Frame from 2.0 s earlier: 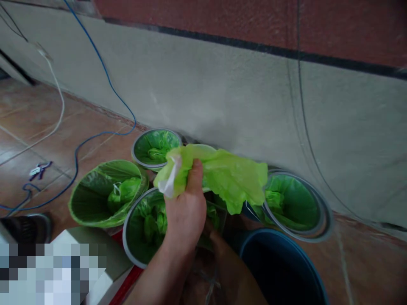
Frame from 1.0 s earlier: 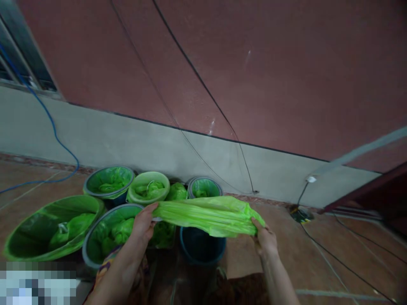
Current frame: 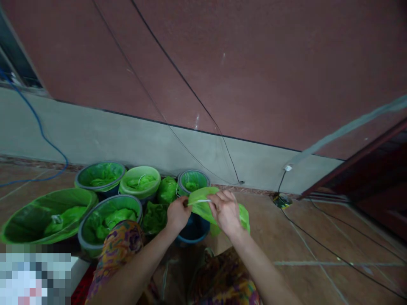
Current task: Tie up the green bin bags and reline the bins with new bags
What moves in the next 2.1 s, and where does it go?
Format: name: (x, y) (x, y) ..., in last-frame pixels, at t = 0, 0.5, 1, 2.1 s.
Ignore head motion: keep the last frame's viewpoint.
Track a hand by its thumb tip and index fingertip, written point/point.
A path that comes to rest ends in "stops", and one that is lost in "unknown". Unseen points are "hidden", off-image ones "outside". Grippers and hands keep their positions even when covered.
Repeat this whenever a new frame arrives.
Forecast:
green plastic bin bag: (213, 206) (215, 195) (215, 196) (243, 209)
left hand: (191, 206)/(191, 203) (168, 200)/(171, 195) (169, 204)/(176, 198) (194, 208)/(199, 202)
right hand: (210, 201)/(207, 200) (261, 202)/(259, 198) (257, 232)/(254, 230) (226, 199)/(224, 202)

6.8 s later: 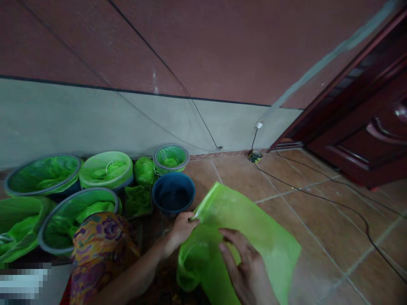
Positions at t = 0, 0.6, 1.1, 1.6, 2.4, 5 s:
green plastic bin bag: (240, 237) (205, 243) (205, 248) (223, 232) (228, 221) (159, 194)
left hand: (201, 221)/(197, 227) (188, 221)/(183, 226) (180, 220)/(180, 216) (165, 195)/(165, 178) (142, 188)/(142, 185) (147, 189)/(154, 183)
right hand: (226, 243)/(223, 226) (231, 219)/(233, 209) (240, 250)/(227, 254) (276, 226)/(273, 207) (304, 235)/(296, 228) (179, 196)/(176, 195)

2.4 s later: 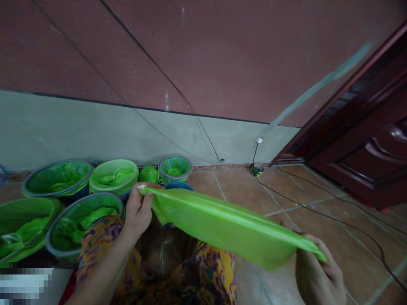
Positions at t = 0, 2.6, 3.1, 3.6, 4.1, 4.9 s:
green plastic bin bag: (229, 227) (163, 201) (179, 200) (180, 205) (180, 204) (173, 204)
left hand: (153, 192)/(152, 189) (153, 195)/(160, 191) (176, 200)/(174, 194) (165, 198)/(169, 200) (170, 190)/(170, 184) (156, 193)/(158, 195)
right hand: (300, 244)/(294, 239) (182, 205)/(179, 204) (179, 202)/(179, 200) (189, 207)/(186, 209) (178, 198)/(181, 202) (206, 194)/(205, 198)

